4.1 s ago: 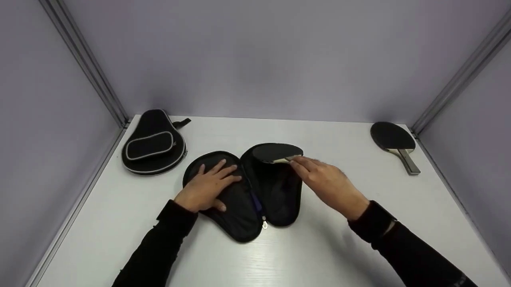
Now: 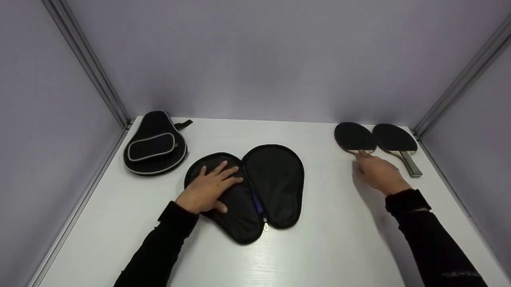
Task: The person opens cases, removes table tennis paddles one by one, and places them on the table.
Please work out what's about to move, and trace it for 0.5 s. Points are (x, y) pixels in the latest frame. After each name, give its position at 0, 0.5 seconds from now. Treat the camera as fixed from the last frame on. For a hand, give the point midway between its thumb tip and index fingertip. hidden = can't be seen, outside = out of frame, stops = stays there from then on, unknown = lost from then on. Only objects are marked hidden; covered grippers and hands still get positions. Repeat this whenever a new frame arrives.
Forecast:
right hand: (355, 162) (322, 165)

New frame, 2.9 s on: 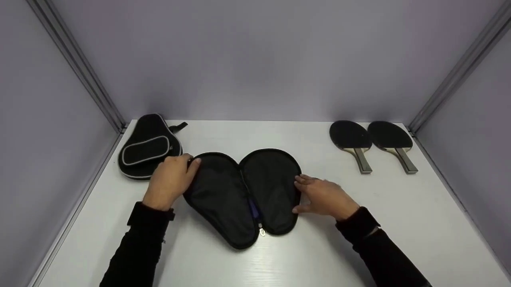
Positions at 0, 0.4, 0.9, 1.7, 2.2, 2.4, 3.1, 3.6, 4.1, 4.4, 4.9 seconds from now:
blue paddle case with white trim: (247, 196) (249, 195) (254, 196) (258, 197) (260, 196) (260, 196) (259, 198) (265, 198) (271, 193) stops
left hand: (198, 160) (208, 148) (218, 147) (241, 170) (239, 170) (239, 168) (245, 172) (245, 176) (238, 173) (232, 170) (227, 168)
right hand: (295, 196) (295, 196) (293, 198) (292, 199) (292, 198) (290, 192) (271, 201) (284, 196) (294, 194) (273, 213) (274, 221)

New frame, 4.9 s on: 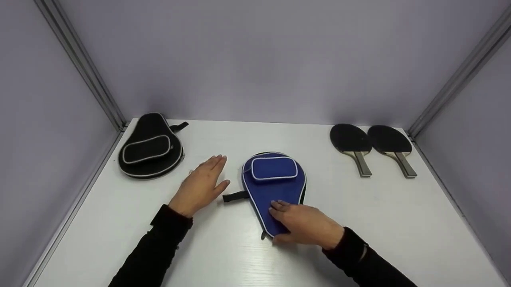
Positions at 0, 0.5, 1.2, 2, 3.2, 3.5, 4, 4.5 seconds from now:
blue paddle case with white trim: (274, 191) (289, 176) (302, 155) (307, 149) stops
black paddle case with white trim: (151, 147) (151, 147) (151, 147) (151, 147) (153, 147) (158, 150) (171, 156) (186, 160)
left hand: (228, 168) (225, 167) (217, 162) (197, 155) (167, 147) (169, 151) (181, 154) (195, 158)
right hand: (274, 223) (287, 205) (301, 183) (306, 175) (306, 175) (303, 172) (298, 168) (288, 166)

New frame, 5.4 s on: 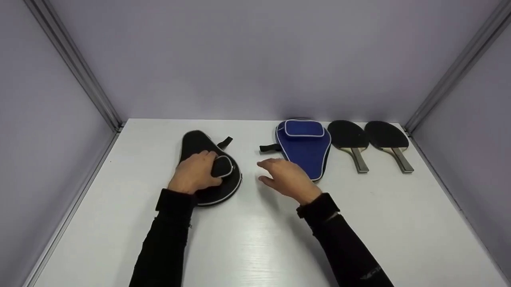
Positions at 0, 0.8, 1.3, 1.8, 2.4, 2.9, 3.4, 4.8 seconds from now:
black paddle case with white trim: (208, 169) (223, 174) (223, 173) (220, 170) (220, 169) (230, 174) (238, 177) (236, 172)
left hand: (218, 167) (230, 171) (231, 170) (230, 167) (231, 166) (245, 166) (247, 170) (236, 166)
right hand: (260, 171) (258, 183) (264, 184) (263, 186) (258, 196) (275, 184) (286, 176) (285, 177)

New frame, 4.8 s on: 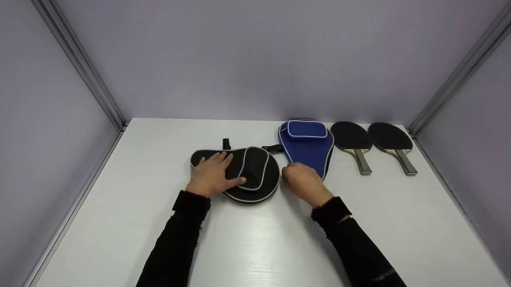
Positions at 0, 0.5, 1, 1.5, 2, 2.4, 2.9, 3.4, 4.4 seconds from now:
black paddle case with white trim: (239, 172) (238, 169) (238, 169) (239, 167) (241, 165) (246, 166) (246, 164) (247, 162) (256, 172)
right hand: (288, 178) (285, 186) (279, 196) (271, 195) (283, 183) (289, 173) (291, 176) (281, 181) (290, 172)

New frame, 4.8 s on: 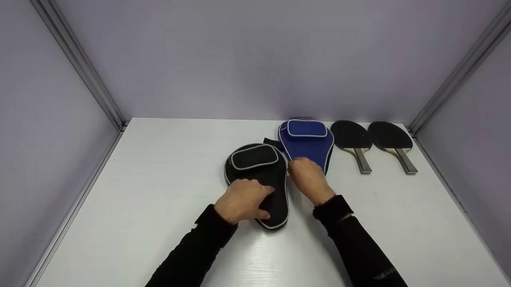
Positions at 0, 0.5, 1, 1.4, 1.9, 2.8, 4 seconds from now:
black paddle case with white trim: (259, 181) (259, 182) (260, 181) (258, 181) (252, 177) (238, 169) (226, 165)
left hand: (270, 203) (272, 195) (273, 196) (272, 193) (269, 187) (258, 176) (247, 167)
right hand: (292, 171) (291, 170) (290, 172) (290, 172) (287, 176) (281, 179) (281, 178)

